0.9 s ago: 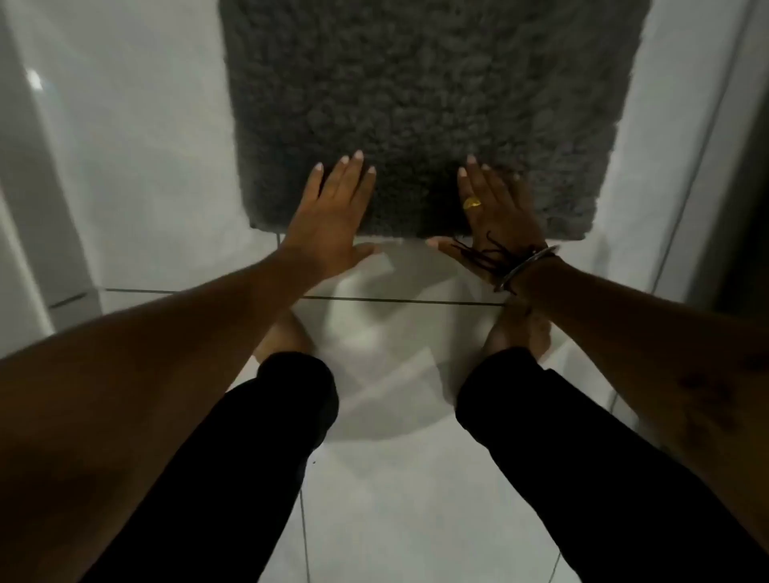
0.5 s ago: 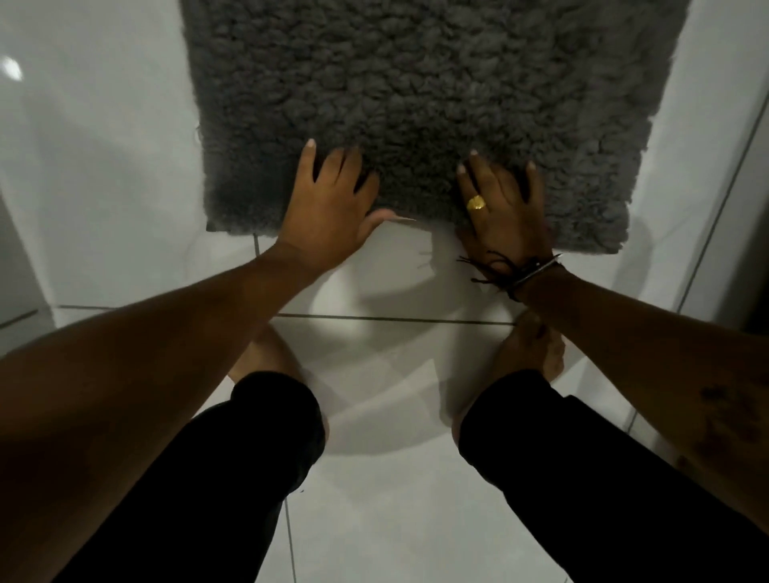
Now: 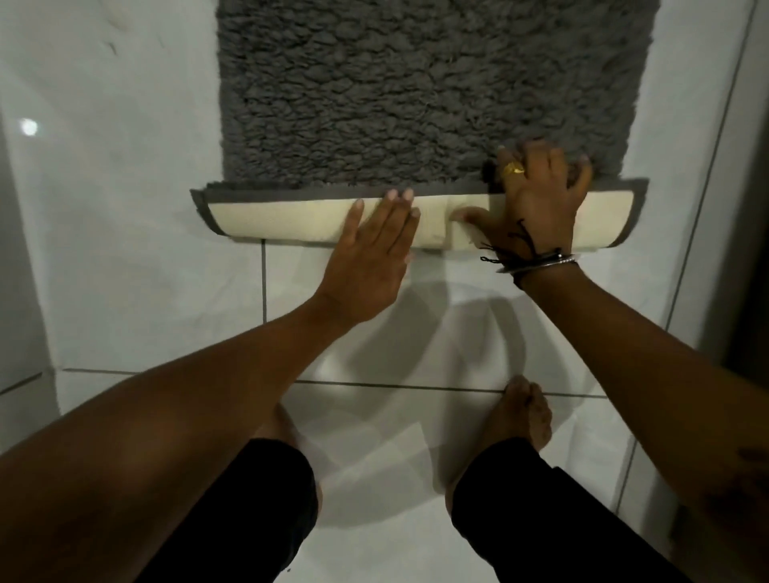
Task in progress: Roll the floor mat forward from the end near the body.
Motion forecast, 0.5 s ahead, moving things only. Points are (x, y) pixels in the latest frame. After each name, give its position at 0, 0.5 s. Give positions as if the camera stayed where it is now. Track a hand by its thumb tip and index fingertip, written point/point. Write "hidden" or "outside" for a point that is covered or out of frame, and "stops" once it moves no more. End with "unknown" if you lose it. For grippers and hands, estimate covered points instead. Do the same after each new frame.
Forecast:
gray shaggy floor mat with cream backing: (427, 126) (432, 54)
left hand: (400, 242)/(403, 198) (420, 93)/(405, 61)
right hand: (460, 206)/(503, 153) (441, 105)/(481, 73)

